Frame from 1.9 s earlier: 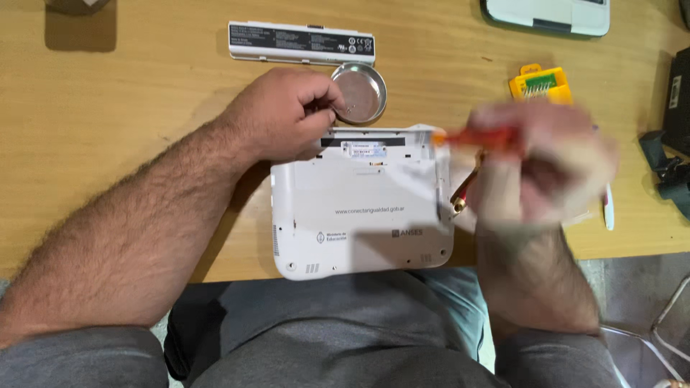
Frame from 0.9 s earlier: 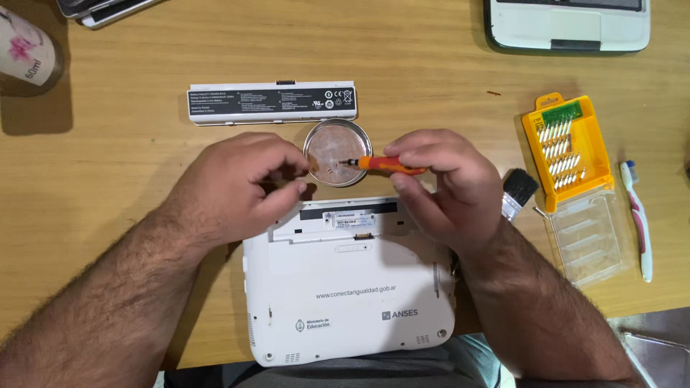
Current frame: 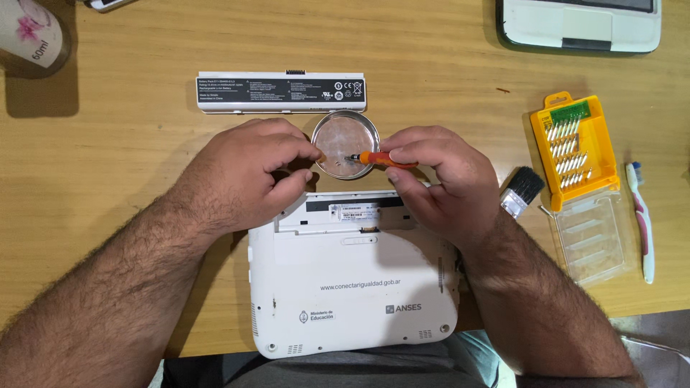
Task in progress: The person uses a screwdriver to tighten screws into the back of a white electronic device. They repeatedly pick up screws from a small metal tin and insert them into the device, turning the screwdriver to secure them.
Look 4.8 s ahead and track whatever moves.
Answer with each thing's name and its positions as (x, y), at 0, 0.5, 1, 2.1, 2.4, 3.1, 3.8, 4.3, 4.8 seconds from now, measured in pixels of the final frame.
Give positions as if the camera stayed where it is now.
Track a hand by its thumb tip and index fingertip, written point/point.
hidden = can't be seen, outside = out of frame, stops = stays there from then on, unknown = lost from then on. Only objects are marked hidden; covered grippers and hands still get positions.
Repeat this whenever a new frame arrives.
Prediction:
orange and red screwdriver: (382, 158) (392, 183) (389, 189) (396, 208) (425, 205) (457, 212) (455, 211) (457, 214) (459, 217)
tiny metal screw: (345, 158) (336, 184) (333, 189) (344, 202) (366, 202) (436, 207) stops
left hand: (304, 173)/(321, 158) (326, 197)/(334, 168) (336, 190)/(331, 187) (349, 202)/(341, 203) (354, 237)/(358, 181) (317, 194)/(329, 191) stops
right hand: (389, 167)/(389, 155) (415, 195)/(429, 184) (411, 202)/(433, 192) (417, 225)/(439, 207) (450, 228)/(473, 207) (455, 215)/(468, 213) (448, 208)/(463, 202) (448, 223)/(465, 213) (445, 228)/(468, 226)

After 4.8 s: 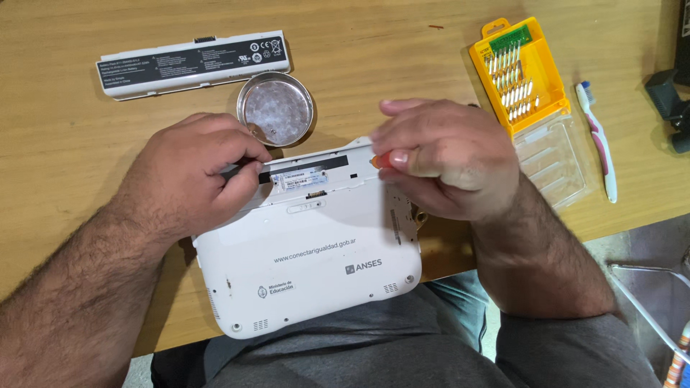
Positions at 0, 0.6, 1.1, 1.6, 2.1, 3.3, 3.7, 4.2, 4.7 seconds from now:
orange and red screwdriver: (386, 161) (389, 154) (390, 155) (389, 164) (384, 161) (413, 130) (397, 117) (319, 83) (318, 93)
small round metal tin: (276, 109) (276, 109) (276, 109) (276, 109) (276, 109) (276, 109) (291, 104) (293, 114) (293, 116)
left hand: (250, 167)/(266, 162) (248, 167)/(265, 160) (250, 169)/(265, 161) (248, 168)/(265, 161) (249, 168)/(266, 159) (251, 158)/(261, 110) (258, 166)/(256, 99) (268, 180)/(253, 97) (267, 176)/(262, 118)
right hand: (376, 175)/(394, 167) (376, 163)/(401, 151) (376, 165)/(410, 163) (369, 180)/(414, 175) (384, 163)/(390, 157) (438, 135)/(451, 112) (421, 127)/(444, 98) (328, 86)/(336, 59) (332, 104)/(340, 82)

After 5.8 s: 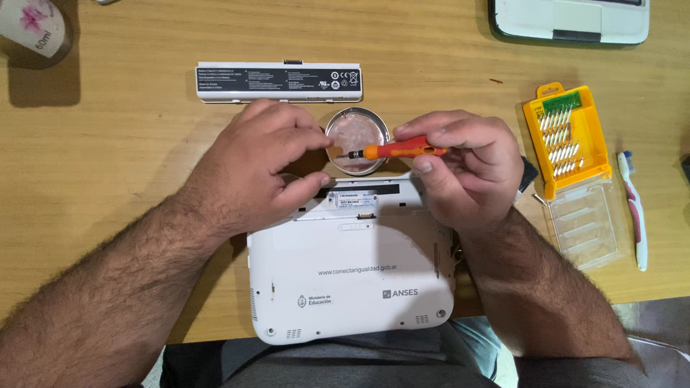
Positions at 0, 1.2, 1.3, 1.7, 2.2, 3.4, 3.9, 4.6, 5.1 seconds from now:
orange and red screwdriver: (395, 150) (386, 166) (383, 167) (386, 174) (376, 182) (288, 199) (288, 198) (284, 203) (273, 206)
white netbook with printed logos: (350, 259) (350, 259) (350, 259) (350, 259) (350, 259) (337, 256) stops
tiny metal screw: (336, 157) (332, 173) (331, 175) (336, 181) (334, 184) (261, 206) (262, 205) (259, 206) (249, 211)
left hand: (328, 179)/(332, 143) (325, 178)/(325, 178) (327, 176)/(324, 179) (333, 183)/(328, 184) (336, 187)/(329, 186) (254, 187)/(266, 184) stops
right hand: (419, 159)/(438, 139) (411, 175)/(426, 155) (408, 178)/(423, 157) (394, 194)/(424, 164) (391, 198)/(410, 164) (299, 204)/(292, 184) (296, 207)/(291, 183) (291, 217)/(287, 193) (271, 222)/(302, 210)

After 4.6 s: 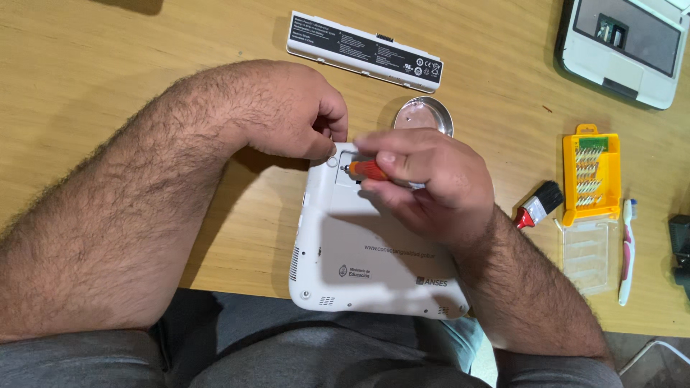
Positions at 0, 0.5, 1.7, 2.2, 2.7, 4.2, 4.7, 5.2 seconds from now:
left hand: (322, 151)/(333, 148) (321, 149)/(331, 151) (315, 154)/(334, 146) (362, 182)/(362, 168) (355, 180)/(349, 165) unknown
right hand: (364, 186)/(381, 161) (356, 185)/(394, 180) (364, 172)/(382, 163) (366, 192)/(389, 165) (386, 175)/(377, 164) (349, 163)/(342, 163) (345, 197)/(320, 190) (361, 178)/(373, 172)

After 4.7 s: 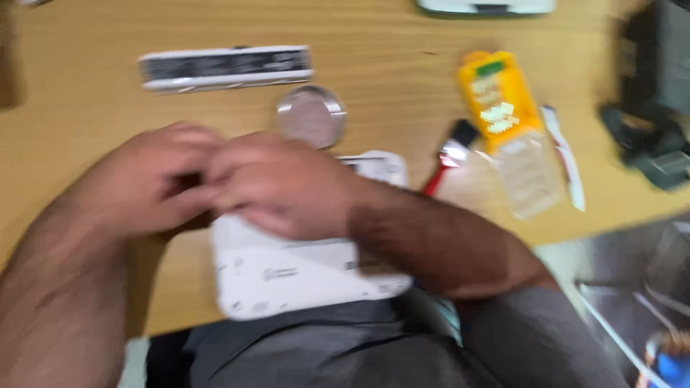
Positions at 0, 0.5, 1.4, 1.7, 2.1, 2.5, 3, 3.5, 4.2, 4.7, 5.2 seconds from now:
orange and red screwdriver: hidden (228, 175) (220, 172) (233, 165) (233, 162) (223, 169) (228, 169) (233, 158) (224, 167) (222, 173) (232, 158)
white netbook with printed logos: (310, 237) (297, 234) (286, 236) stops
left hand: (226, 192)/(235, 182) (230, 171)/(237, 155) (225, 169)/(238, 158) (222, 169)/(238, 159) (226, 173)/(234, 158) stops
right hand: (233, 201)/(201, 203) (231, 178)/(236, 168) (231, 180)/(220, 159) (232, 175)/(244, 156) (231, 171)/(246, 153) (218, 172)/(242, 168) (221, 180)/(249, 168) (228, 170)/(242, 155) (226, 173)/(239, 162) (221, 178)/(244, 174) (225, 173)/(255, 154)

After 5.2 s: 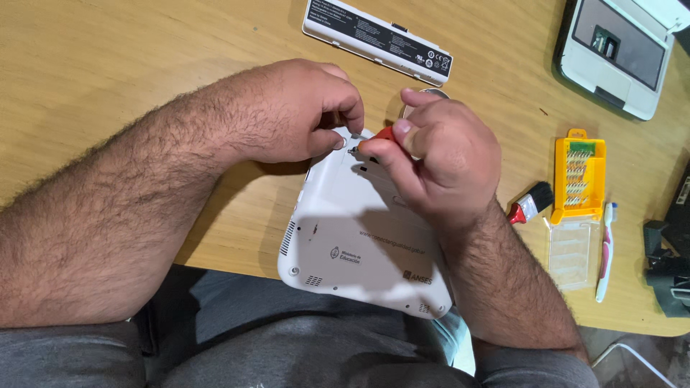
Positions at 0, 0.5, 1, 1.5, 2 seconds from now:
orange and red screwdriver: (379, 137) (371, 143) (364, 139) (370, 139) (373, 135)
right hand: (366, 148)/(403, 143) (375, 146)/(395, 146) (365, 144)/(381, 142) (365, 144)/(395, 146) (362, 144)/(381, 138)

